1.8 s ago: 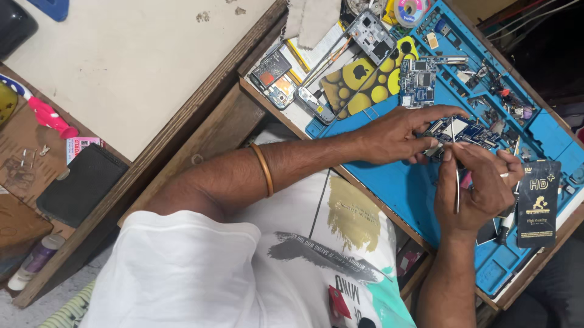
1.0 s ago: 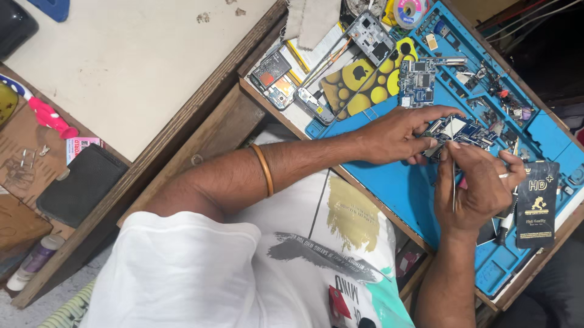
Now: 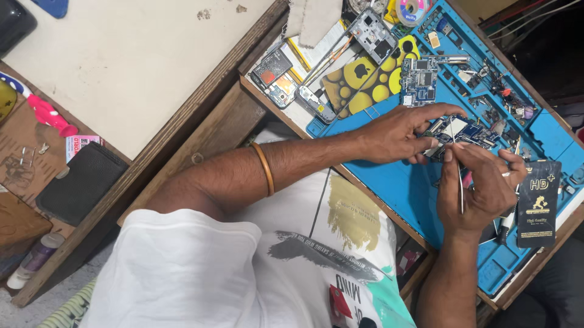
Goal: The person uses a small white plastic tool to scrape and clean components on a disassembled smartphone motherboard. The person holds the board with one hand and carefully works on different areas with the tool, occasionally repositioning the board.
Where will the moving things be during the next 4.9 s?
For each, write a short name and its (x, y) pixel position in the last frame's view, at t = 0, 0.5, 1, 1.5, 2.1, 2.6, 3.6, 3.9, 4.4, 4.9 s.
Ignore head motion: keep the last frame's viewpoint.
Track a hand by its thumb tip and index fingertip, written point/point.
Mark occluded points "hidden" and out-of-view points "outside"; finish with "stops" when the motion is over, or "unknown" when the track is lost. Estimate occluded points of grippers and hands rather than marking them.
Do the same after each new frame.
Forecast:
blue circuit board with white shields: (463, 136) (469, 122) (467, 111) (470, 121) (450, 133) (445, 140) stops
silvery-white tweezers: (458, 167) (477, 177) (498, 178) (514, 189) (505, 180) (477, 178) (490, 177) (509, 176) (486, 174) (490, 175)
left hand: (434, 144)/(462, 109) (444, 125)/(458, 87) (442, 119)/(449, 82) (445, 130)/(450, 110) (451, 137)/(453, 131) (447, 144)/(452, 132) stops
right hand: (453, 156)/(452, 153) (470, 159)/(468, 155) (490, 157)/(494, 150) (501, 159)/(497, 160) (495, 160)/(498, 155) (471, 161)/(475, 156) (480, 159)/(487, 155) (506, 166)/(522, 157) (481, 159)/(484, 152) (484, 160)/(489, 154)

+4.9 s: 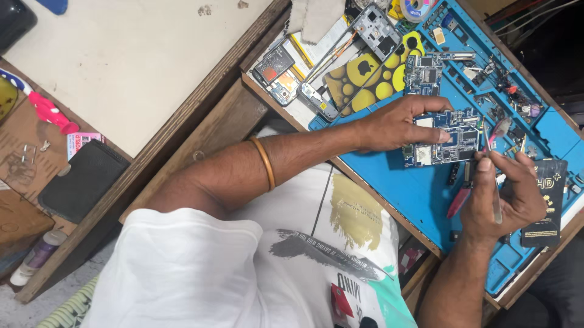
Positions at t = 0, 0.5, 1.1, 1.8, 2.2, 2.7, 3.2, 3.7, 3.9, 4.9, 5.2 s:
blue circuit board with white shields: (445, 138) (445, 139) (445, 139) (451, 132) (456, 127) (460, 106) (455, 99) (458, 98) (461, 103) (461, 112) (460, 111)
silvery-white tweezers: (493, 175) (489, 174) (490, 175) (484, 170) (450, 178) (465, 186) (462, 173) (473, 171) (487, 183) (507, 172) (498, 175)
left hand: (448, 140)/(456, 131) (449, 142)/(457, 132) (450, 142)/(456, 132) (454, 137)/(463, 123) (457, 112)/(460, 121) (440, 109)/(443, 77) (439, 114)/(451, 75) (440, 118)/(452, 73) (445, 122)/(458, 80) (455, 123)/(466, 100) (453, 120)/(463, 95)
right hand: (487, 159)/(492, 153) (482, 157)/(485, 154) (486, 157)/(487, 155) (477, 156)/(480, 152) (439, 160)/(444, 161) (454, 163)/(455, 167) (455, 163)/(459, 155) (468, 160)/(470, 152) (474, 159)/(476, 156) (500, 164)/(501, 152) (494, 170)/(491, 158)

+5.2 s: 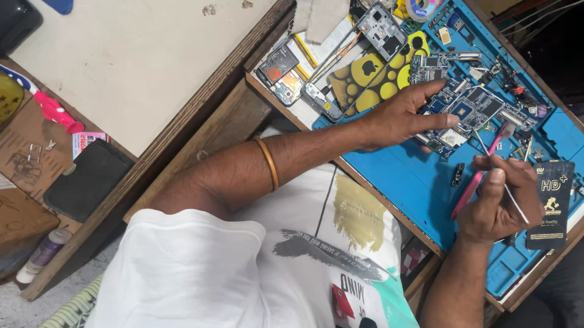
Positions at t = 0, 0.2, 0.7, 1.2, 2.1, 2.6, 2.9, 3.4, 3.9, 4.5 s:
blue circuit board with white shields: (463, 112) (463, 115) (462, 118) (462, 119) (463, 122) (462, 122) (463, 119) (464, 124) (464, 124) (459, 125)
silvery-white tweezers: (501, 177) (502, 175) (489, 179) (492, 174) (476, 177) (480, 177) (497, 188) (479, 168) (489, 173) (543, 180)
left hand: (456, 121)/(466, 97) (458, 126)/(470, 101) (455, 130)/(466, 100) (454, 134)/(467, 101) (451, 139)/(464, 100) (451, 138)/(464, 97) (452, 137)/(468, 104) (449, 142)/(466, 100) (452, 140)/(467, 107) (451, 141)/(463, 116)
right hand: (497, 172)/(494, 160) (501, 165)/(497, 155) (485, 164)/(481, 157) (489, 164)/(485, 154) (472, 163)/(468, 157) (477, 164)/(472, 156) (491, 168)/(484, 163) (476, 161)/(471, 152) (489, 164)/(482, 154) (530, 180)/(540, 161)

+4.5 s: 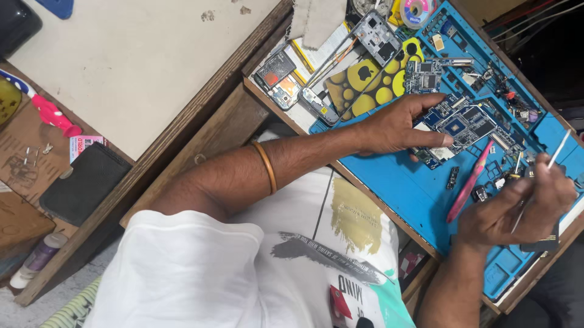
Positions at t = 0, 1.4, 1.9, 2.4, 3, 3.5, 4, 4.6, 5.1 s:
blue circuit board with white shields: (457, 127) (474, 94) (467, 97) (463, 95) (462, 98) (460, 99) (462, 106) stops
silvery-white tweezers: (540, 181) (473, 182) (484, 184) (468, 184) (479, 184) (464, 202) (492, 185) (482, 191) (477, 190)
left hand: (450, 143)/(461, 118) (456, 112)/(461, 85) (447, 100)/(453, 73) (445, 93)/(447, 69) (445, 96)/(445, 66) (444, 95)/(440, 67) (448, 99)/(447, 66) (446, 97)/(445, 69) (451, 102)/(451, 71)
right hand: (528, 181)/(538, 163) (475, 165)/(465, 171) (479, 177)/(484, 167) (460, 172)/(464, 169) (465, 175)/(478, 169) (449, 183)/(454, 182) (482, 170)/(489, 162) (473, 177)/(472, 172) (469, 177)/(468, 174)

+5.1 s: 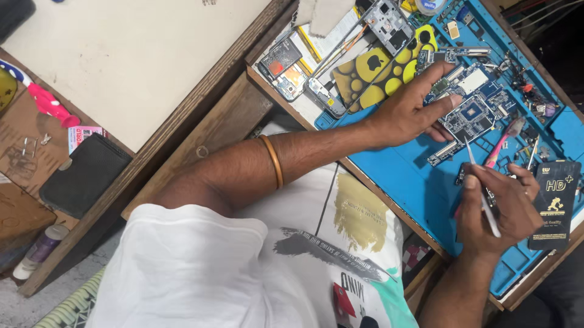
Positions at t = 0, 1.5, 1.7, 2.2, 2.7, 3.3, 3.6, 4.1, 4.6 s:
blue circuit board with white shields: (470, 105) (466, 95) (468, 94) (470, 96) (472, 97) (479, 111) (479, 110) (480, 113) (479, 115)
silvery-white tweezers: (482, 190) (452, 204) (468, 205) (470, 190) (478, 203) (476, 174) (487, 179) (473, 175) (469, 176)
left hand: (458, 99)/(459, 67) (453, 92)/(448, 63) (455, 90)/(449, 61) (455, 93)/(452, 61) (454, 91)/(456, 67) (459, 118)/(470, 78) (456, 119)/(468, 74) (455, 124)/(475, 73) (454, 125)/(476, 77)
right hand: (474, 175)/(473, 173) (440, 184)/(443, 187) (456, 184)/(459, 183) (462, 175)/(463, 173) (459, 187)/(466, 180) (465, 165)/(472, 157) (481, 170)/(485, 159) (466, 168)/(470, 159) (461, 167)/(463, 159)

